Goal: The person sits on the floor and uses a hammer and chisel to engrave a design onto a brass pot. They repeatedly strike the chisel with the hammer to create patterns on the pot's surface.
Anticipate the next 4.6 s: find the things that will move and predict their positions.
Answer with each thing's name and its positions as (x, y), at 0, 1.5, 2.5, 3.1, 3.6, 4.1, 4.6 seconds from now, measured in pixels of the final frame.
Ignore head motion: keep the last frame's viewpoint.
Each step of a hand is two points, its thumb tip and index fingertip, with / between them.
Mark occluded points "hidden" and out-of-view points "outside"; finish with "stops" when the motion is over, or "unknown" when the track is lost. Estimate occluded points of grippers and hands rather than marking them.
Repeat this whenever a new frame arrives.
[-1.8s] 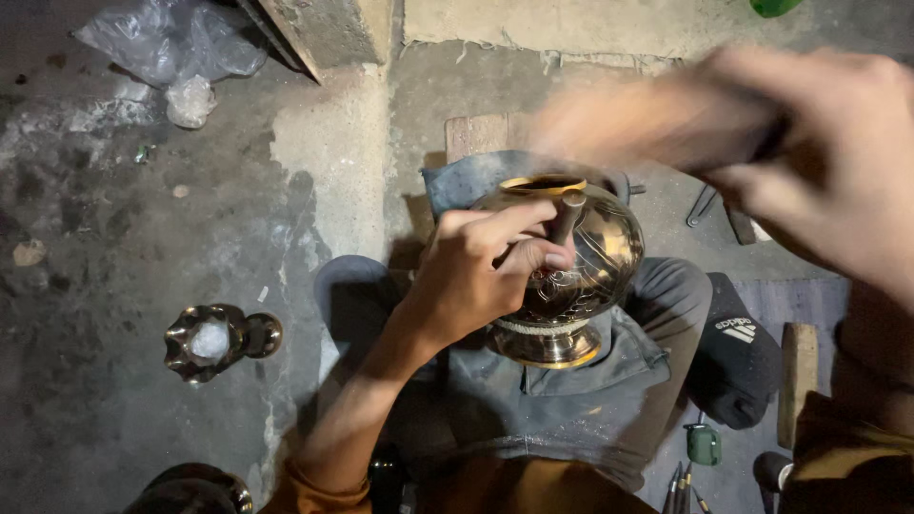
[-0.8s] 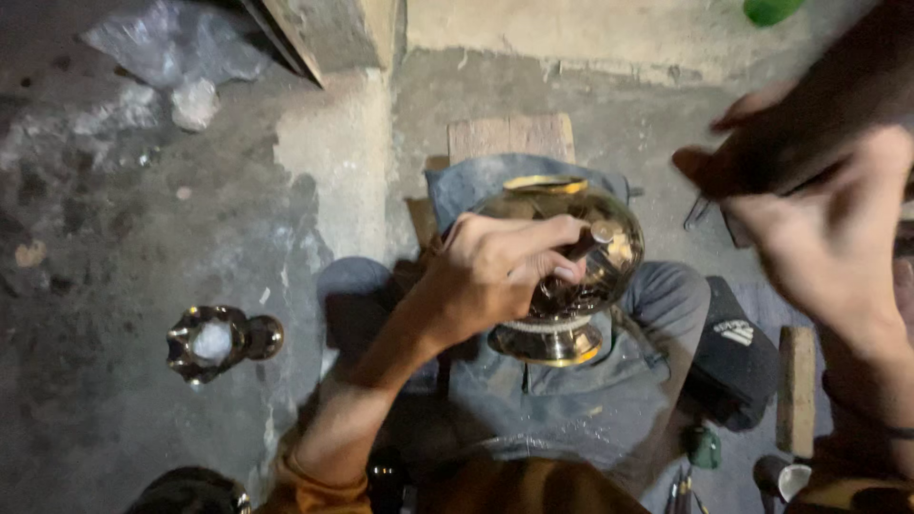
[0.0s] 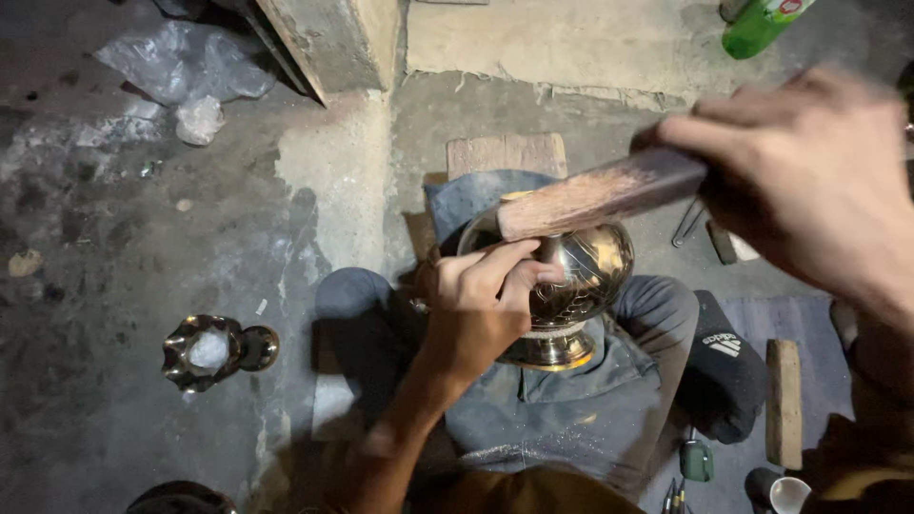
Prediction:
flat wooden mallet stick: (614, 191) (578, 240) (722, 101) (532, 200) (552, 202) (645, 172) (826, 228)
small metal chisel: (550, 250) hidden (542, 219) (526, 245) (527, 253) (555, 250) (593, 267)
left hand: (536, 254)/(543, 244) (525, 285)/(528, 286) (543, 231)/(545, 235) (527, 246)/(536, 256) (540, 249)/(544, 256) (549, 254)/(563, 264) (573, 275)/(580, 255)
right hand: (690, 185)/(659, 141) (680, 193)/(592, 179) (676, 144)/(703, 122) (651, 146)/(558, 134) (682, 162)/(587, 138) (698, 214)/(670, 120) (745, 258)/(746, 204)

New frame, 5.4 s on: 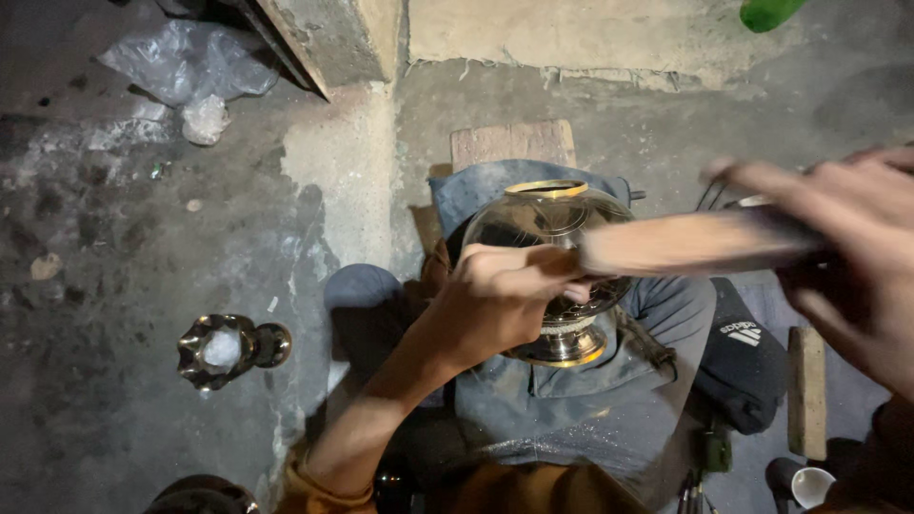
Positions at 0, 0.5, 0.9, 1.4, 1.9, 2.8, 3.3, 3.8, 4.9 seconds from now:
flat wooden mallet stick: (707, 243) (798, 219) (783, 242) (584, 171) (521, 151) (589, 144) (741, 221) (747, 259) (629, 163)
small metal chisel: (576, 267) (491, 239) (559, 234) (555, 233) (536, 235) (554, 230) (484, 223) (535, 250) (574, 247)
round engraved brass pot: (553, 263) (554, 251) (549, 251) (556, 259) (554, 260) (557, 262) (568, 258) (571, 270) (573, 271)
left hand: (556, 277)/(590, 276) (518, 245)/(520, 247) (557, 246)/(568, 226) (545, 242)/(564, 253) (538, 247)/(530, 224) (542, 245)/(553, 244) (511, 232)/(502, 222) (558, 261)/(549, 259) (567, 257)/(578, 257)
right hand: (749, 268)/(715, 191) (730, 249)/(757, 239) (717, 263)/(721, 266) (666, 164)/(663, 80) (622, 166)/(557, 117) (653, 167)/(599, 82) (697, 257)/(730, 220) (692, 289)/(706, 286) (728, 179)/(646, 128)

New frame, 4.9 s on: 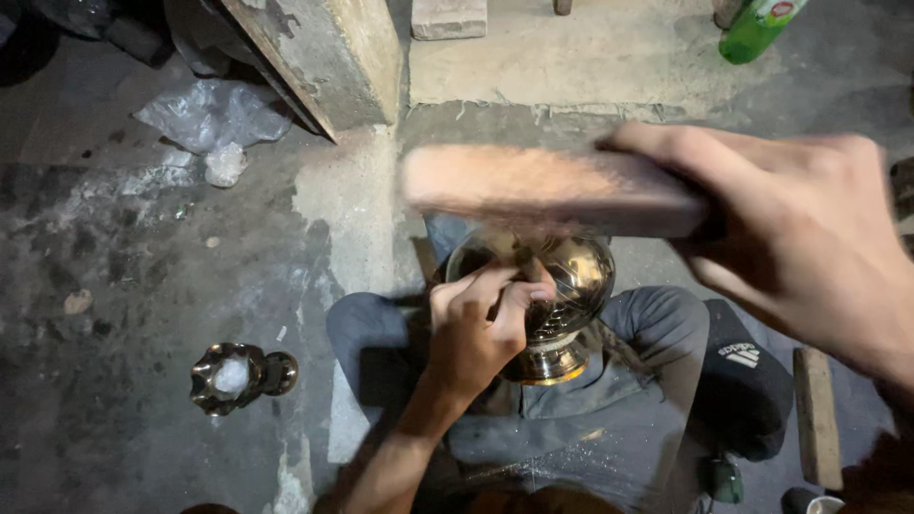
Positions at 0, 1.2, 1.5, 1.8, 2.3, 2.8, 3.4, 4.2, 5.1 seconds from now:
flat wooden mallet stick: (564, 190) (635, 261) (624, 259) (619, 281) (744, 305) (672, 302) (744, 342) (460, 251) (485, 295)
small metal chisel: (533, 267) hidden hidden hidden (606, 298) (588, 303) (489, 288) hidden hidden
left hand: (527, 276)/(536, 276) (554, 305)/(567, 288) (562, 312)/(562, 288) (570, 320)/(584, 289) (581, 303)/(605, 288) (584, 295)/(624, 293) (509, 290)/(510, 294) (501, 301)/(512, 315) (507, 306)/(500, 297)
right hand: (652, 201)/(571, 160) (720, 292)/(696, 204) (713, 266)/(654, 192) (696, 285)/(677, 223) (737, 308)/(779, 269) (707, 311)/(725, 277) (667, 341)/(679, 337) (583, 210)/(554, 189) (598, 218)/(506, 228)

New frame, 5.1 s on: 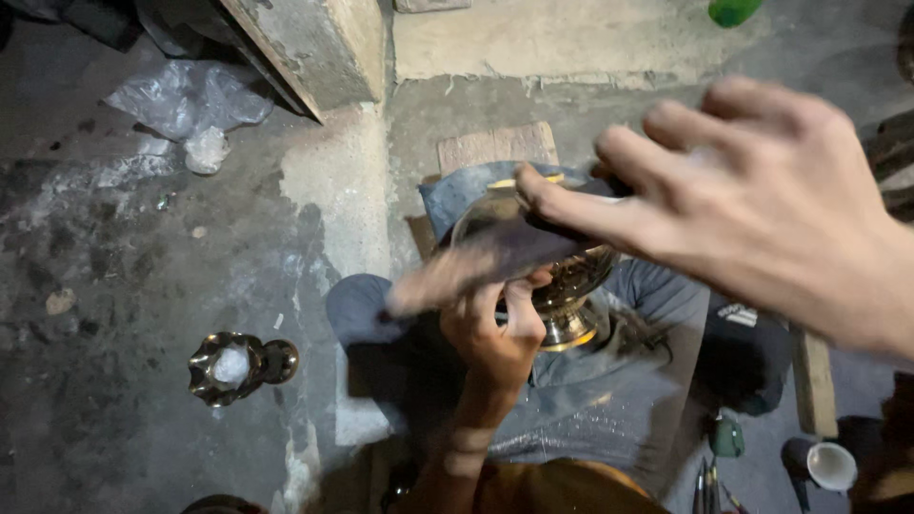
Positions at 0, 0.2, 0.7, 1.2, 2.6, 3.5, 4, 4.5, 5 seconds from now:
flat wooden mallet stick: (507, 254) (523, 244) (575, 254) (761, 263) (688, 327) (754, 195) (448, 258) (467, 248) (517, 290)
small metal chisel: hidden hidden hidden (611, 270) (608, 308) (505, 267) hidden hidden hidden
left hand: (521, 271)/(514, 262) (538, 273)/(530, 278) (536, 267)/(545, 259) (571, 291)/(601, 257) (550, 307)/(630, 290) (515, 261)/(517, 266) (516, 269)/(524, 266) (518, 274)/(528, 279) (508, 287)/(501, 287)
right hand: (622, 168)/(529, 182) (639, 169)/(551, 169) (688, 193)/(623, 155) (749, 271)/(782, 214) (688, 261)/(743, 241) (699, 241)/(706, 252) (600, 214)/(539, 174) (631, 234)/(585, 183) (654, 246)/(570, 241)

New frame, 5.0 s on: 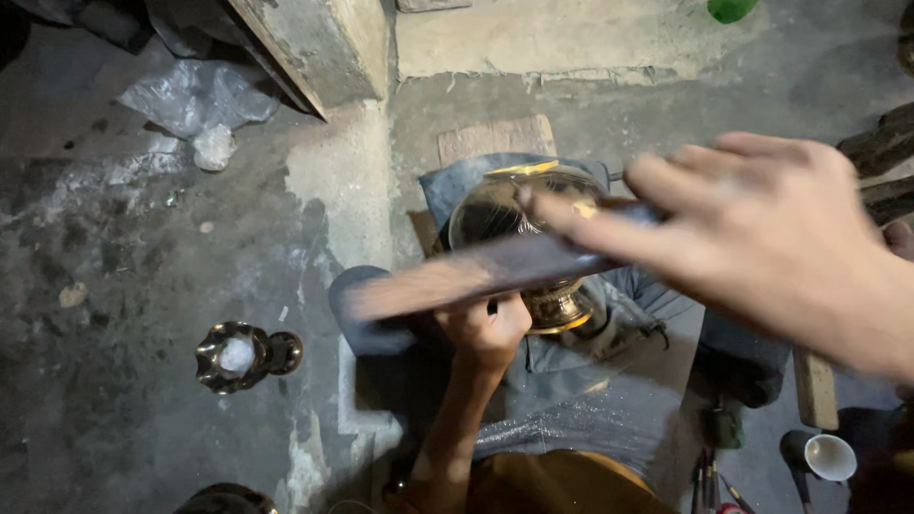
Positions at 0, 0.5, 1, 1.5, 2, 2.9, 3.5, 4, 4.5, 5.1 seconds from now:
flat wooden mallet stick: (507, 267) (596, 257) (682, 243) (723, 240) (695, 186) (764, 164) (659, 161) (555, 152) (428, 191) (411, 131)
small metal chisel: hidden hidden hidden (473, 242) (510, 200) (552, 221) (561, 227) (508, 216) (460, 234) (449, 241)
round engraved brass pot: (534, 240) (535, 240) (534, 246) (530, 244) (521, 234) stops
left hand: (502, 271)/(495, 270) (533, 285)/(543, 268) (539, 291)/(544, 262) (473, 233)/(483, 239) (512, 217)/(525, 198) (517, 230)/(561, 214) (525, 233)/(560, 218) (500, 223)/(503, 228) (478, 229)/(488, 242) (472, 239)/(466, 243)
right hand: (639, 223)/(556, 217) (689, 244)/(636, 196) (739, 257)/(674, 218) (753, 285)/(775, 218) (656, 244)/(697, 234) (687, 210)/(735, 112) (679, 210)/(666, 150) (672, 159)/(609, 95) (553, 136)/(469, 126) (578, 62)/(481, 27)

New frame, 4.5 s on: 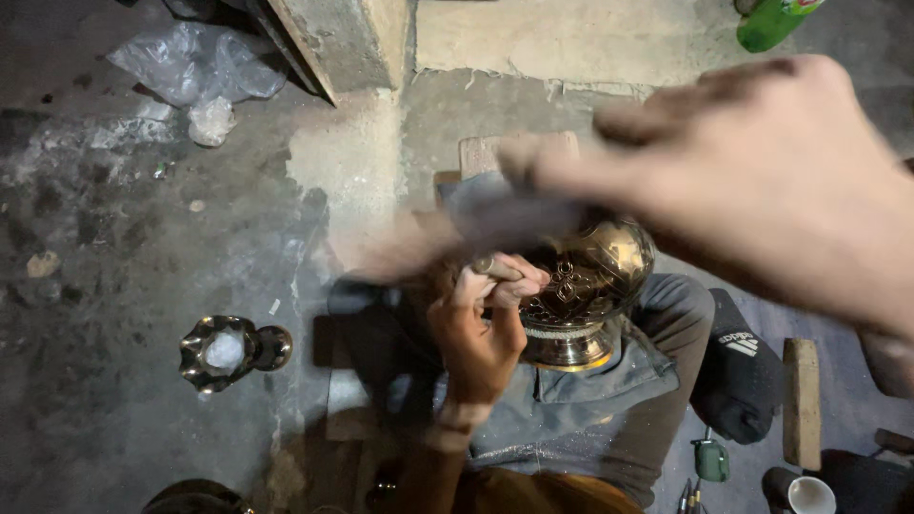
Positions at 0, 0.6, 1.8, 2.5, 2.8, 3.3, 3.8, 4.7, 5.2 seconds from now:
flat wooden mallet stick: (478, 228) (478, 170) (505, 251) (416, 317) (417, 331) (726, 193) outside (901, 325) (755, 231)
small metal chisel: (500, 270) (485, 275) (503, 286) (531, 278) (544, 275) (567, 269) (629, 288) (613, 308) (573, 296)
round engraved brass pot: (568, 271) (563, 273) (566, 280) (547, 345) (556, 341) (567, 282) stops
left hand: (519, 267)/(529, 282) (510, 276)/(503, 278) (514, 285)/(525, 289) (500, 314)/(483, 310) (494, 315)/(469, 297) (567, 277)/(586, 259) (588, 300)/(635, 276) (578, 310)/(621, 290) (557, 293)/(572, 284)
right hand: (623, 186)/(537, 167) (681, 120)/(584, 71) (688, 190)/(556, 194) (495, 288)/(447, 231) (515, 277)/(419, 251) (682, 259)/(711, 235) (816, 278)/(854, 251) (777, 285)/(868, 236) (731, 268)/(777, 183)

